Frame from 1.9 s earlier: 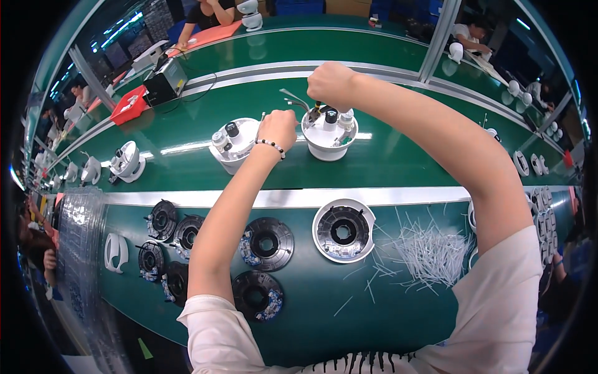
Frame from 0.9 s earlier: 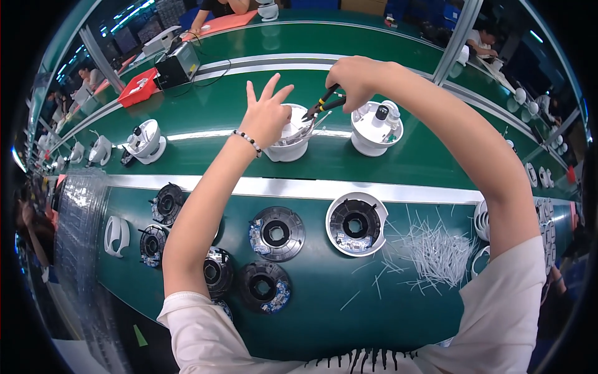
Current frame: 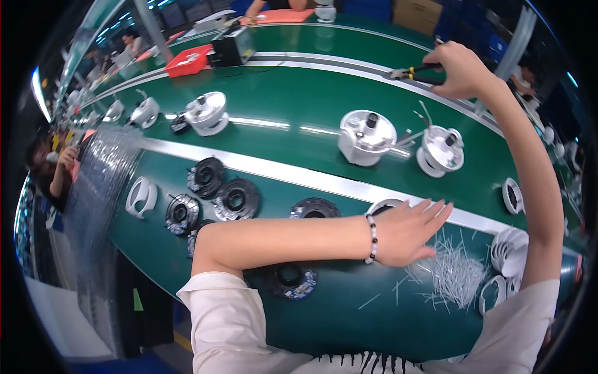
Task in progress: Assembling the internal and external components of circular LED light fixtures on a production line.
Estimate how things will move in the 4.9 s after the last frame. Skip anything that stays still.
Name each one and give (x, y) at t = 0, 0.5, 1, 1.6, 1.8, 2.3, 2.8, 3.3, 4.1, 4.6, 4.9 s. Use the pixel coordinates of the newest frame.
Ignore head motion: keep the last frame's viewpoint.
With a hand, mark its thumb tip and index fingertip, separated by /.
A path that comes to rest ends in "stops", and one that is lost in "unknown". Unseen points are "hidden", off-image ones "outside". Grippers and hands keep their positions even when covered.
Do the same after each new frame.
cutting pliers with black and yellow handles: (411, 73) (304, 79) (255, 101) (264, 107) (267, 109) (464, 280) (377, 332) (386, 337) stops
white ring housing with black disc inside: (385, 208) (385, 208) (385, 208) (385, 208) (385, 208) (385, 208) (385, 208) (393, 242) (406, 327) (369, 266) (376, 286)
left hand: (431, 251)/(450, 204) (210, 103)/(219, 93) (227, 110)/(230, 106) (241, 106)/(243, 107) (245, 107)/(247, 108) (432, 140)/(439, 137) (378, 203)/(377, 178) (395, 228)/(384, 223) (403, 367)/(407, 325) (368, 266)/(400, 258) (387, 280)/(416, 286)
right hand: (440, 83)/(432, 63) (333, 87)/(326, 68) (273, 111)/(278, 99) (284, 118)/(292, 105) (285, 122)/(292, 110) (466, 309)/(475, 275) (381, 350)/(395, 325) (410, 286)/(440, 259) (458, 323)/(445, 311) (467, 309)/(445, 262) (442, 335)/(441, 290)

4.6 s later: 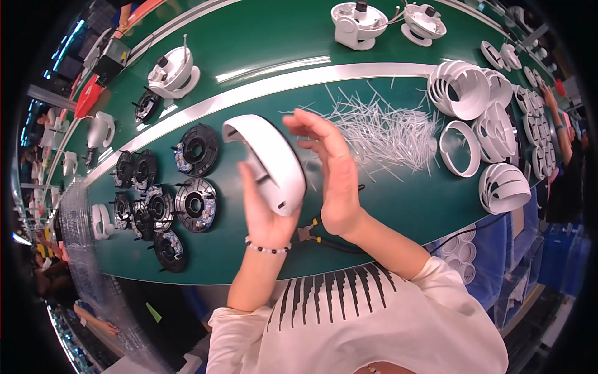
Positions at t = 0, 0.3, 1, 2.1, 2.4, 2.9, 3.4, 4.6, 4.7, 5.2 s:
white ring housing with black disc inside: (268, 164) (275, 180) (311, 168) (347, 35) stops
black disc with blue circuit board: (147, 107) (147, 107) (147, 107) (147, 107) (177, 82) (193, 69) (198, 54) (304, 75) (297, 86) (297, 98)
white plastic ring housing: (460, 149) (460, 149) (460, 149) (460, 149) (460, 149) (463, 149) (332, 226) (319, 76) (310, 85) (304, 96)
left hand: (232, 161)/(265, 137) (269, 167)/(301, 160) (305, 195)/(271, 161) (210, 24)/(205, 16) (197, 71)/(187, 70) (201, 66)/(193, 62) (219, 63)/(211, 51) (280, 109)/(303, 75) (241, 87)/(300, 72) (255, 88)/(296, 77)
right hand: (349, 160)/(301, 112) (302, 211)/(257, 142) (332, 105)/(325, 133) (460, 155)/(471, 141) (442, 149)/(447, 143) (457, 174)/(461, 171) (322, 253)/(324, 247) (305, 125)/(350, 46) (298, 138)/(341, 51) (288, 152)/(332, 59)

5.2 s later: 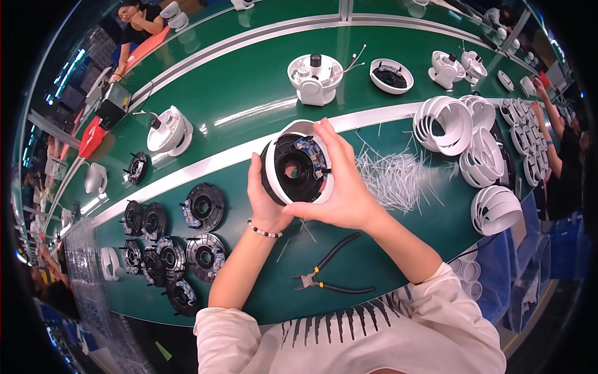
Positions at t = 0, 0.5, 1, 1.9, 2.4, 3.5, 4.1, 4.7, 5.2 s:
black disc with blue circuit board: (293, 170) (298, 178) (296, 211) (300, 176) (327, 131) (377, 160) (370, 148) (369, 153) (366, 155)
white plastic ring housing: (300, 165) (303, 172) (295, 207) (304, 179) (328, 133) (382, 165) (377, 153) (374, 158) (370, 160)
left hand: (255, 153)/(291, 140) (260, 160)/(294, 148) (244, 199)/(293, 182) (259, 155)/(294, 157) (290, 126)/(313, 137) (356, 179)/(351, 133) (339, 115)/(336, 130) (354, 125)/(334, 136) (330, 111)/(317, 144)
right hand: (290, 212)/(322, 124) (302, 216)/(317, 130) (290, 251)/(305, 165) (319, 197)/(312, 164) (368, 228)/(375, 185) (401, 115)/(385, 139) (406, 127)/(395, 147) (403, 132)/(395, 153) (388, 121)/(389, 148)

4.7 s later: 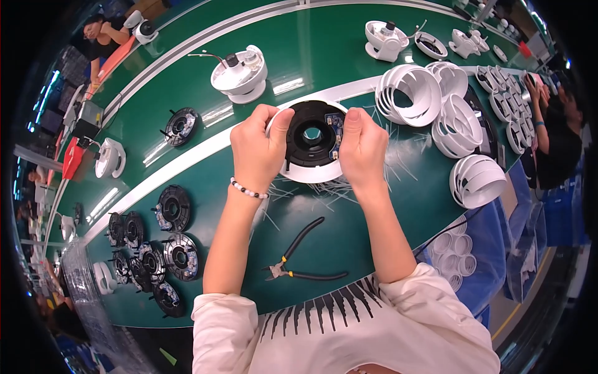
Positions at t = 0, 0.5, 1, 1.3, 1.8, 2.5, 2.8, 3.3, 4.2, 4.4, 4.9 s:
cutting pliers with black and yellow handles: (288, 267) (288, 267) (288, 267) (288, 267) (290, 266) outside (313, 22) (326, 25) (347, 25) outside outside
black disc with blue circuit board: (312, 135) (310, 137) (320, 146) (298, 176) (227, 213) (234, 203) stops
white plastic ring housing: (311, 140) (310, 142) (319, 149) (298, 179) (227, 214) (236, 203) stops
black disc with blue circuit board: (181, 126) (181, 126) (181, 126) (181, 126) (181, 126) (181, 126) (181, 126) (181, 126) (181, 126) (181, 126) (295, 67)
left hand: (291, 108)/(277, 122) (269, 97)/(265, 132) (279, 123)/(285, 135) (266, 154)/(264, 175) (201, 200)/(209, 214) (289, 56)/(286, 47) (299, 43)/(296, 42) (310, 34)/(310, 34) (328, 28)/(327, 29) (347, 40)/(341, 44) (303, 71)/(298, 55)
right hand: (348, 107)/(348, 131) (329, 97)/(339, 126) (342, 99)/(349, 125) (321, 132)/(327, 156) (334, 288)/(304, 253) outside (343, 11)/(323, 6) (353, 18)/(337, 12) (373, 22)/(364, 15) (390, 1)/outside outside

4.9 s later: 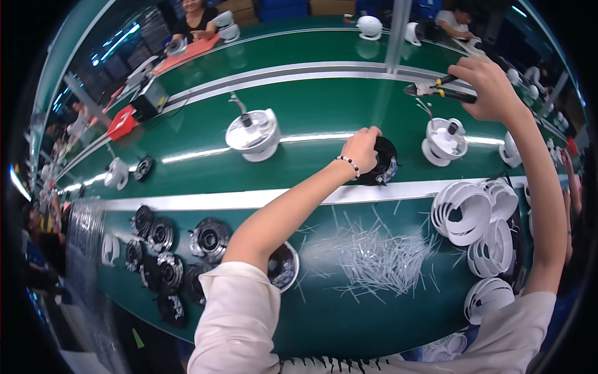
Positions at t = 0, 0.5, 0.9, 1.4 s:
cutting pliers with black and yellow handles: (439, 88) (404, 102) (309, 85) (293, 100)
black disc with blue circuit board: (376, 161) (149, 231) (143, 291) (142, 264)
left hand: (375, 154)/(376, 135) (136, 229)/(128, 216) (133, 293)/(129, 290) (137, 190)/(131, 175)
right hand: (469, 99)/(455, 72) (442, 101)/(415, 75) (335, 78)/(300, 53) (316, 88)/(306, 82)

